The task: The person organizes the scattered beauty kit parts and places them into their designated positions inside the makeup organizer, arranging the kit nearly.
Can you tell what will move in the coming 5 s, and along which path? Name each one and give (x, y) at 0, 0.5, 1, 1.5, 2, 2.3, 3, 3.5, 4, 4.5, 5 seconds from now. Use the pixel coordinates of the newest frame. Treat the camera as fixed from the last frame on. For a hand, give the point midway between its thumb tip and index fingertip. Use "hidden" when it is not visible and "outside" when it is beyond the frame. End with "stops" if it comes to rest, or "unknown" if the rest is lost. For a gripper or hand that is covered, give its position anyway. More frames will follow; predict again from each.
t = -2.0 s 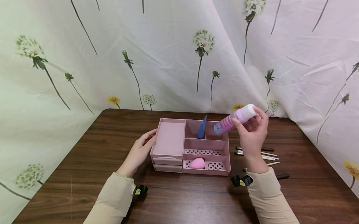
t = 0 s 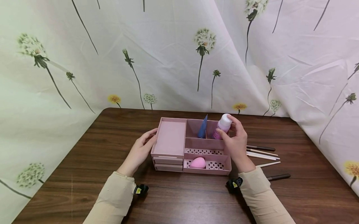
short dark brown makeup brush: (260, 147) (260, 147) (260, 147) (260, 147) (260, 147) (260, 147) (260, 147) (251, 148) (251, 143) (251, 144) (247, 141)
right hand: (215, 122) (214, 123) (218, 118) (226, 119) (232, 126) (235, 132) (245, 143) (248, 144) (244, 140) (243, 139) (241, 133)

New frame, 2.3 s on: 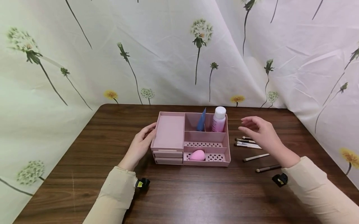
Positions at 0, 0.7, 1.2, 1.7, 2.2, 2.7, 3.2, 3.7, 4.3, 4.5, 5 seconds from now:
short dark brown makeup brush: (248, 138) (248, 138) (251, 137) (251, 131) (252, 131) (249, 127) (244, 121) (239, 121) (232, 121) (228, 122) (216, 125)
right hand: (233, 124) (243, 135) (246, 137) (243, 133) (242, 131) (240, 126) (236, 119) (232, 114) (223, 114) (219, 115) (209, 115)

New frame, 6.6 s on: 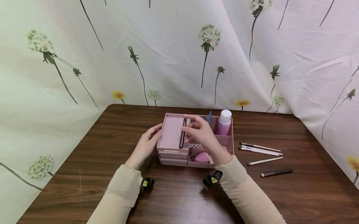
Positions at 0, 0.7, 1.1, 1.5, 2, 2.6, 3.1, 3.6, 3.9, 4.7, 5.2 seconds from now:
short dark brown makeup brush: (183, 132) (174, 129) (170, 129) (166, 132) (164, 134) (170, 135) stops
right hand: (176, 122) (166, 120) (161, 120) (157, 123) (157, 123) (157, 124) (163, 128) (172, 132) (177, 135) (195, 141) (212, 140)

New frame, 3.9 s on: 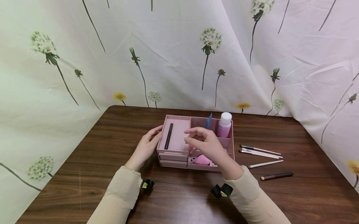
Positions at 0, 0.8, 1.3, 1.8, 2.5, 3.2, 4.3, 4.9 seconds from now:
cream makeup brush with dark ferrule: (261, 150) (261, 150) (261, 150) (261, 150) (261, 150) (261, 150) (251, 150) (252, 152)
white makeup brush: (261, 153) (261, 153) (261, 153) (261, 153) (261, 153) (261, 153) (250, 152) (249, 153)
cream makeup brush with gold ferrule: (260, 155) (260, 155) (260, 155) (260, 155) (260, 155) (260, 155) (249, 153) (248, 154)
right hand: (178, 136) (195, 143) (212, 142) (224, 137) (238, 136) (242, 146) (244, 152) (243, 153)

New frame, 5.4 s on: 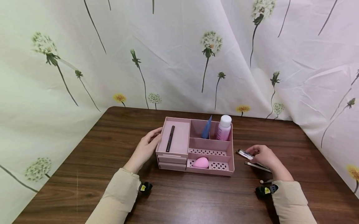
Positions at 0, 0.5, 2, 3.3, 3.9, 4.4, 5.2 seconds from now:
cream makeup brush with dark ferrule: (251, 156) (251, 155) (255, 154) (249, 145) (237, 146) (230, 143) (220, 142)
white makeup brush: (248, 156) (248, 156) (256, 158) (263, 161) stops
cream makeup brush with gold ferrule: (247, 157) (247, 157) (259, 163) stops
right hand: (242, 157) (241, 157) (241, 149) (237, 135) (229, 136) (222, 134) (211, 132)

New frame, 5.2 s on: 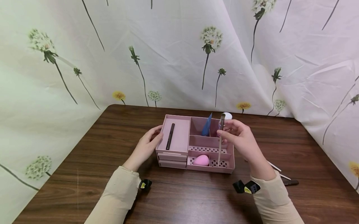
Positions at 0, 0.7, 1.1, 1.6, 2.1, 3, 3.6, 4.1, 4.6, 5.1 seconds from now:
cream makeup brush with dark ferrule: (220, 139) (209, 139) (200, 135) (193, 129) (186, 127) (180, 131) (178, 139) stops
right hand: (211, 129) (199, 124) (191, 120) (185, 114) (179, 112) (172, 119) (171, 119) (175, 120) (182, 125) (192, 130)

